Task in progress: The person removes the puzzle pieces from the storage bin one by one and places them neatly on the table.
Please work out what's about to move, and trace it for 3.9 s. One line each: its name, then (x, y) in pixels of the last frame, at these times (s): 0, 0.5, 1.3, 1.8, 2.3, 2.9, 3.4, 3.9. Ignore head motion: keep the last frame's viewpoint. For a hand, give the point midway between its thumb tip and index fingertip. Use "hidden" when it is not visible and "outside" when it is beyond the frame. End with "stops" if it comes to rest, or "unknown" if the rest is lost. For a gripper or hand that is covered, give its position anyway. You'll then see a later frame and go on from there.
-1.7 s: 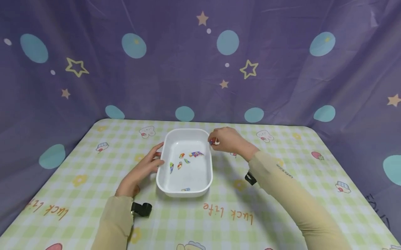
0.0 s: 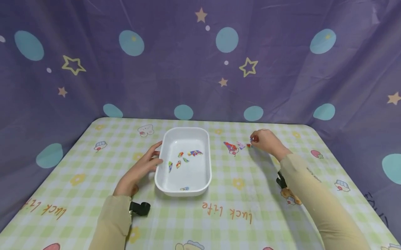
right hand: (247, 140) (251, 144) (251, 146) (244, 143) (229, 146) (216, 143) (201, 142) (189, 150)

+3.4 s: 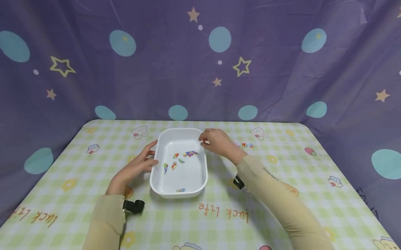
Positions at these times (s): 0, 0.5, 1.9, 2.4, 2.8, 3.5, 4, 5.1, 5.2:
large purple multicolored puzzle piece: (190, 153) (190, 153) (188, 155) (187, 153) (189, 152) (195, 141) (215, 132) (248, 139) (251, 139)
right hand: (196, 142) (184, 151) (186, 156) (184, 156) (184, 154) (188, 143) (207, 134) (242, 140) (244, 141)

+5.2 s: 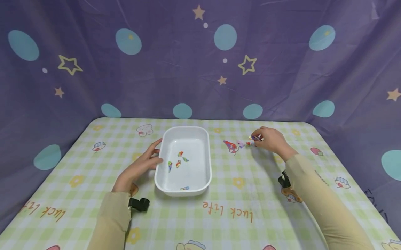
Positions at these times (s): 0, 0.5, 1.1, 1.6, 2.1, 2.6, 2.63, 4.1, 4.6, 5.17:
large purple multicolored puzzle piece: (256, 138) (264, 140) (266, 144) (266, 145) hidden hidden hidden (267, 146) stops
right hand: (249, 140) (257, 140) (260, 144) (260, 146) (252, 140) (229, 135) (228, 135) (180, 158) (180, 160) (179, 161)

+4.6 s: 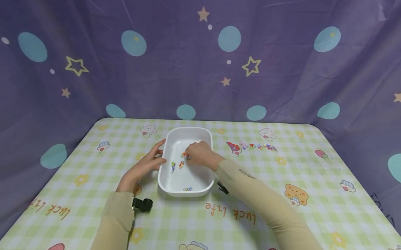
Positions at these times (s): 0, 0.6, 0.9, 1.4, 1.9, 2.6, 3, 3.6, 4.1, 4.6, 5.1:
small green puzzle piece: (188, 158) (186, 159) (186, 159) (187, 156) (198, 147) (223, 140) (230, 145) (238, 152) (238, 154) stops
right hand: (183, 161) (182, 161) (184, 161) (185, 159) (193, 148) (216, 141) (225, 145) (233, 153) (232, 156) (230, 152) (220, 145)

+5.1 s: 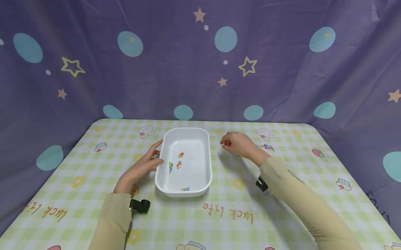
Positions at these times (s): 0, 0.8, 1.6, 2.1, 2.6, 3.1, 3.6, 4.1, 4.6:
small orange multicolored puzzle piece: (179, 165) (179, 165) (179, 165) (179, 165) (178, 166) (178, 166) (179, 166) (181, 163) (190, 154)
right hand: (217, 145) (196, 144) (178, 162) (173, 168) (173, 168) (175, 170) (176, 171) (178, 165) (186, 155)

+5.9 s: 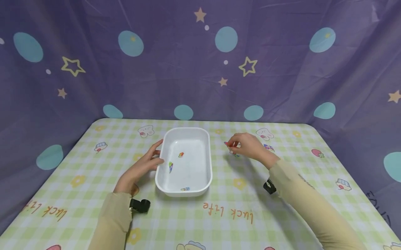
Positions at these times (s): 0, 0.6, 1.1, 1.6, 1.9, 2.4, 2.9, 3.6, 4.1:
small orange multicolored puzzle piece: (228, 147) (239, 151) (243, 154) stops
right hand: (224, 147) (235, 151) (237, 154) (237, 155) (237, 152) (223, 145) (204, 142) (175, 159) (168, 168)

